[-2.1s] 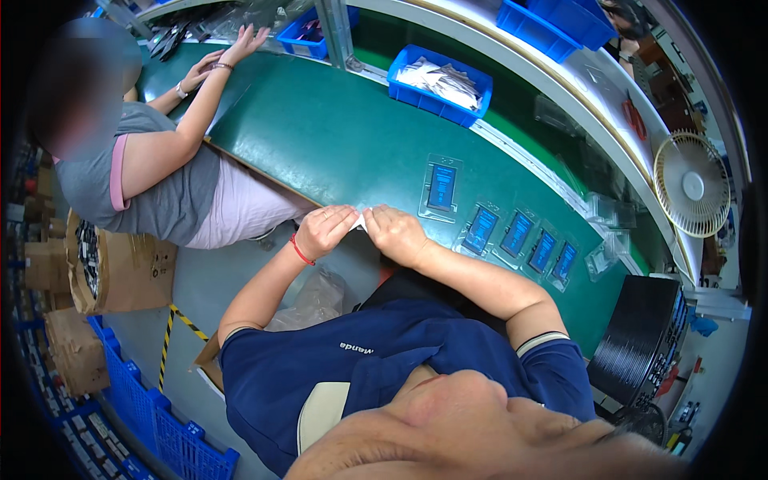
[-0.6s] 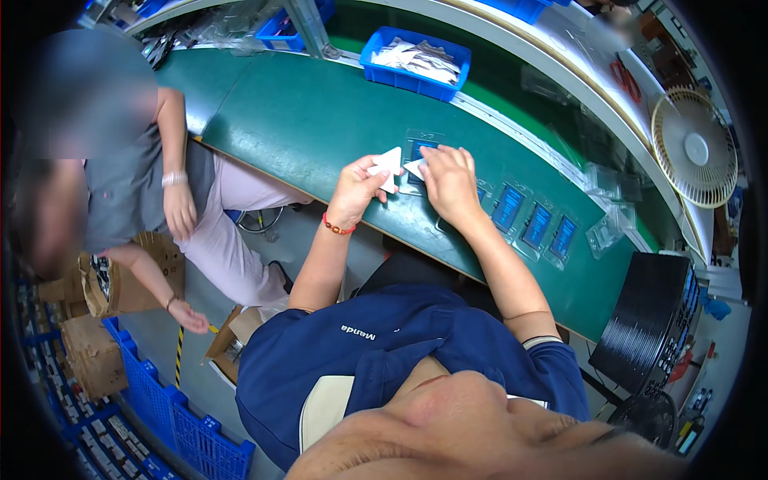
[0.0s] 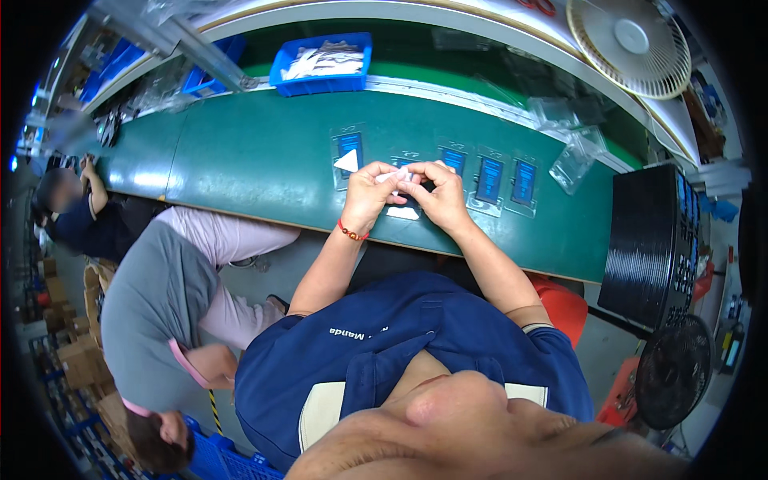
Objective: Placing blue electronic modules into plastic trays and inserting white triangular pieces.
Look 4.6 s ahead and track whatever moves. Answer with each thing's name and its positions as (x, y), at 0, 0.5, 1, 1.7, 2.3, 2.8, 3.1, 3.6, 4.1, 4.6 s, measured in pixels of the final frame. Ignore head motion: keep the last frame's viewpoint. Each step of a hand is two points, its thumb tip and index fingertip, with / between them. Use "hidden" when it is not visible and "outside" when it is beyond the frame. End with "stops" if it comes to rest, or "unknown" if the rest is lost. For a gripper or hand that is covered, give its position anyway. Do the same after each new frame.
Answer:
clear tray with blue module: (348, 154) (348, 154) (348, 154) (348, 154) (348, 154) (350, 146) (300, 145) (252, 148) (198, 156) (198, 156)
clear tray with blue module: (404, 192) (404, 192) (404, 192) (404, 192) (404, 192) (403, 158) (339, 148) (223, 144) (219, 150) (219, 150)
clear tray with blue module: (451, 162) (451, 162) (451, 162) (451, 162) (451, 162) (451, 162) (377, 160) (249, 142) (244, 149) (244, 149)
clear tray with blue module: (488, 181) (488, 181) (488, 181) (488, 181) (488, 181) (481, 182) (415, 165) (279, 143) (265, 145) (265, 145)
clear tray with blue module: (523, 185) (523, 185) (523, 185) (523, 185) (523, 185) (520, 182) (457, 154) (384, 143) (305, 137) (305, 137)
white triangular piece: hidden hidden (400, 183) (400, 183) (400, 168) (401, 155) (337, 146) (222, 144) (216, 148) (216, 148)
white triangular piece: (396, 178) (430, 183) (449, 160) (449, 160) (449, 160) (449, 160) (378, 148) (249, 138) stops
white triangular piece: hidden hidden (463, 175) (491, 180) (491, 180) (483, 182) (418, 163) (280, 139) (269, 141) (269, 141)
left hand: (399, 173)/(400, 172) (432, 184)/(431, 171) (387, 138)/(388, 128) (303, 67)/(299, 66) (443, 194)/(441, 167) (397, 175)/(370, 142) (334, 160)/(315, 136) (214, 149)/(206, 132) (423, 148)/(429, 134) (493, 178)/(496, 174)
right hand: (405, 182)/(407, 169) (440, 173)/(441, 170) (465, 163)/(469, 153) (502, 169)/(506, 168) (497, 175)/(497, 164) (482, 226)/(485, 179) (418, 207)/(419, 161) (291, 169)/(289, 124) (625, 179)/(634, 176) (549, 156)/(587, 139)

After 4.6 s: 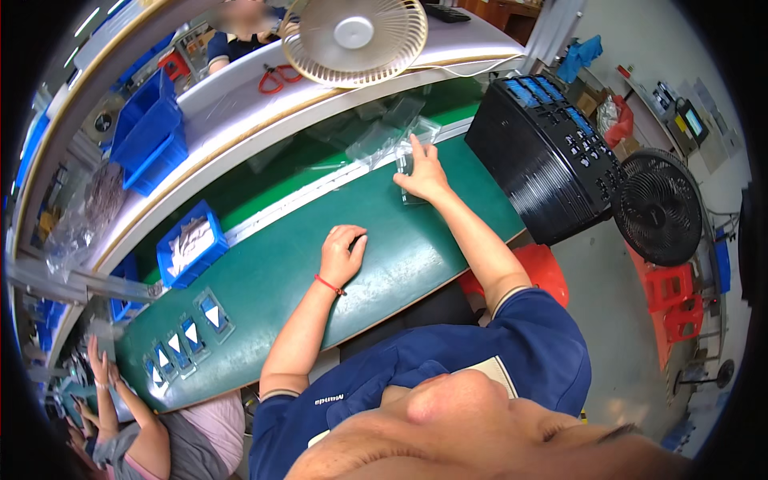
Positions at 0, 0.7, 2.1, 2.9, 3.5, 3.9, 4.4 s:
clear plastic tray: (414, 174) (344, 223) (386, 218) stops
clear plastic tray: hidden hidden hidden hidden hidden (335, 236) (311, 257)
clear plastic tray: hidden (410, 140) (418, 128) (327, 208) (338, 214) (334, 218) (419, 185)
left hand: (364, 239)/(363, 233) (335, 233)/(340, 226) (321, 238)/(315, 232) (328, 236)/(318, 222) (269, 228)/(272, 228) (322, 235)/(323, 237) (283, 250)/(281, 254)
right hand: (395, 179)/(415, 135) (352, 248)/(371, 227) (416, 151)/(423, 149) (327, 216)/(348, 172) (335, 232)/(337, 174) (335, 249)/(330, 188) (390, 189)/(411, 158)

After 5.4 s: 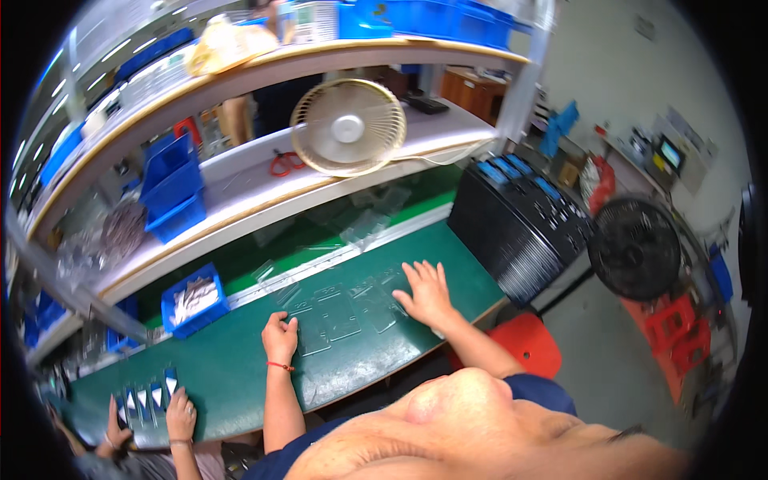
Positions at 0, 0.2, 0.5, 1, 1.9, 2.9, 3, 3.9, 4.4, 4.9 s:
blue electronic module: hidden hidden hidden hidden hidden (478, 141) (455, 152) (331, 348) (307, 330) (304, 332)
blue electronic module: hidden hidden hidden hidden hidden hidden hidden (335, 346) (299, 357) (300, 352)
left hand: (294, 322)/(285, 317) (289, 325)/(281, 321) (286, 324)/(279, 319) (279, 322)/(275, 320) (277, 321)/(275, 321) (267, 313)/(269, 314) (294, 314)/(294, 310) (341, 359)/(331, 337) (288, 365)/(283, 350) (288, 363)/(282, 348)
right hand: (397, 293)/(407, 265) (474, 232)/(479, 225) (541, 187)/(545, 181) (530, 163)/(539, 159) (497, 167)/(508, 158) (481, 155)/(487, 142) (462, 169)/(459, 149) (344, 342)/(333, 322) (316, 321)/(315, 306) (313, 324)/(311, 312)

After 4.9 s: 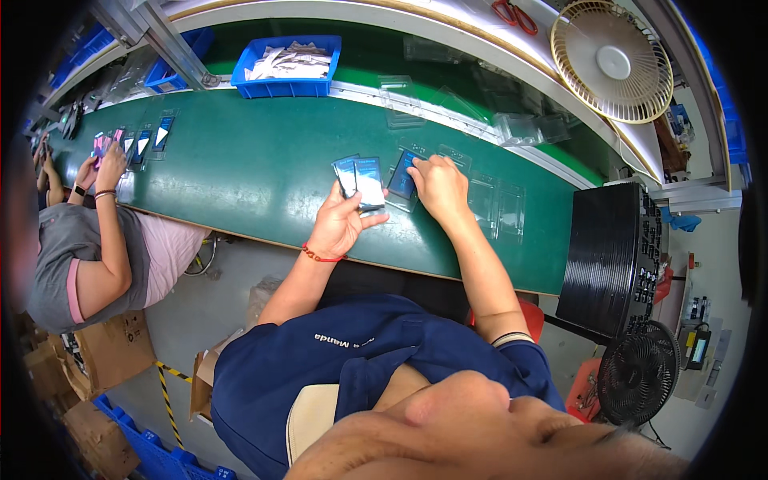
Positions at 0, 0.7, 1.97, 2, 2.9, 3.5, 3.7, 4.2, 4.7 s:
blue electronic module: (406, 175) (349, 159) stops
blue electronic module: (370, 182) (451, 182) (394, 174) stops
blue electronic module: (349, 175) (417, 192) (428, 204) stops
blue electronic module: (338, 174) (408, 184) (475, 216) (484, 220) (495, 214) (466, 194) stops
left hand: (358, 190)/(361, 169) (408, 196)/(416, 181) (450, 228)/(434, 186) (453, 230)/(438, 186) (443, 226)/(443, 188) (300, 73)/(307, 60) (293, 65)/(301, 59) (291, 50)/(289, 48) (298, 66)/(299, 66)
right hand: (411, 169)/(417, 156) (443, 190)/(450, 168) (462, 220)/(477, 193) (464, 220)/(480, 193) (487, 222)/(495, 204) unknown

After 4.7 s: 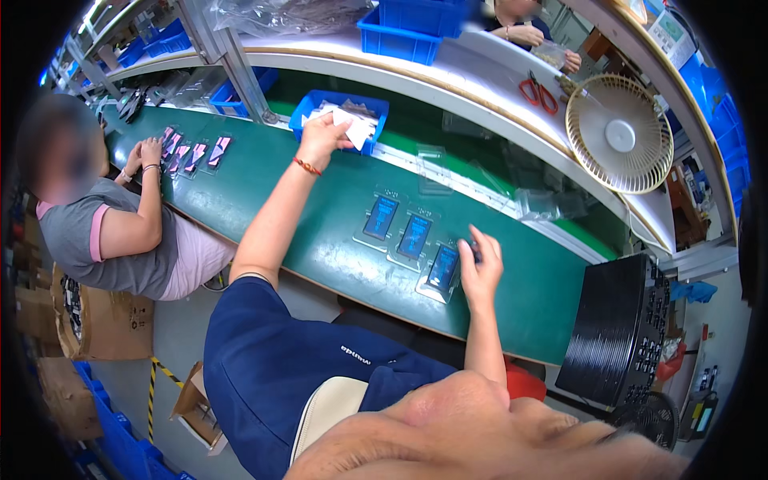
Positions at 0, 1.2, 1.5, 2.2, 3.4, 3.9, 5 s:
clear plastic tray: (413, 240) (413, 240) (413, 240) (413, 240) (416, 231) hidden (259, 177)
clear plastic tray: (476, 250) (476, 250) (476, 250) (476, 250) (480, 262) hidden (313, 195)
blue electronic module: (476, 251) (476, 251) (476, 251) (476, 251) (480, 255) hidden (313, 188)
white triangular piece: (342, 124) (384, 204) (238, 175) stops
white triangular piece: hidden (410, 235) (419, 231) (415, 238) (417, 239) hidden (256, 178)
white triangular piece: hidden hidden hidden (433, 268) (444, 245) (322, 191) (287, 176)
white triangular piece: hidden hidden hidden hidden (480, 266) hidden (312, 196)
black compartment tray: (652, 330) (652, 330) (652, 330) (652, 330) (652, 330) (652, 330) (678, 323)
left hand: (349, 122)/(349, 123) (385, 206)/(391, 202) (411, 235)/(412, 233) (327, 108)/(323, 105) (433, 284)/(439, 236) (303, 203)/(299, 172) (434, 291)/(451, 286)
right hand: (460, 244)/(471, 228) (420, 245)/(415, 231) (428, 242)/(427, 229) (430, 278)/(438, 263) (448, 295)/(467, 255) (321, 247)/(327, 206) (658, 349)/(667, 340)

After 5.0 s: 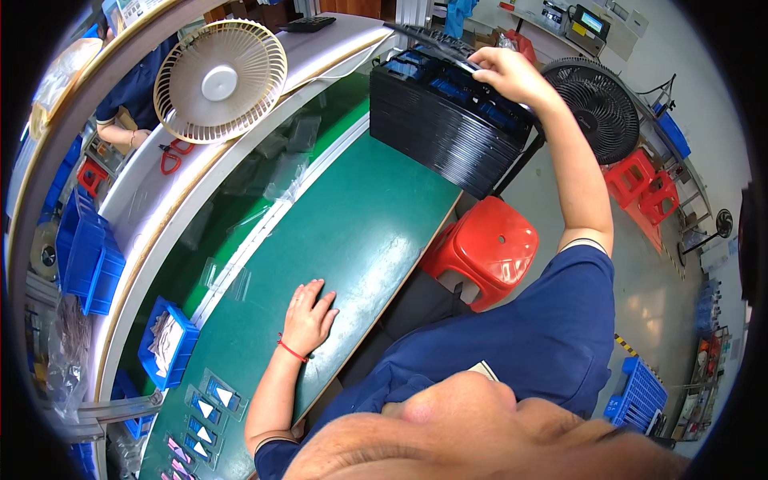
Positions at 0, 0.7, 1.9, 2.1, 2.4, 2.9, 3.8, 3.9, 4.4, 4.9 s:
black compartment tray: (446, 50) (513, 233) (465, 242) stops
clear plastic tray: hidden hidden (287, 170) (280, 180) (270, 266) (303, 261) (369, 206) stops
clear plastic tray: hidden hidden hidden hidden hidden hidden (313, 263) (320, 245) (345, 231) (345, 231)
clear plastic tray: hidden hidden hidden hidden hidden hidden (307, 275) (304, 277) (288, 299) (282, 294)
left hand: (336, 313)/(334, 296) (323, 312)/(319, 296) (323, 277)/(321, 276) (312, 272)/(308, 268) (262, 277)/(248, 271) (299, 271)/(294, 272) (300, 273)/(304, 279) (299, 274)/(304, 280) (280, 302)/(282, 307) (278, 311)/(285, 308)
right hand: (477, 77)/(473, 62) (480, 230)/(487, 228) (289, 197)/(293, 188) (302, 177)/(304, 184) (298, 252)/(297, 250) (314, 277)/(302, 234) (315, 273)/(310, 243) (322, 263)/(319, 231) (310, 287)/(303, 249) (291, 315)/(276, 276)

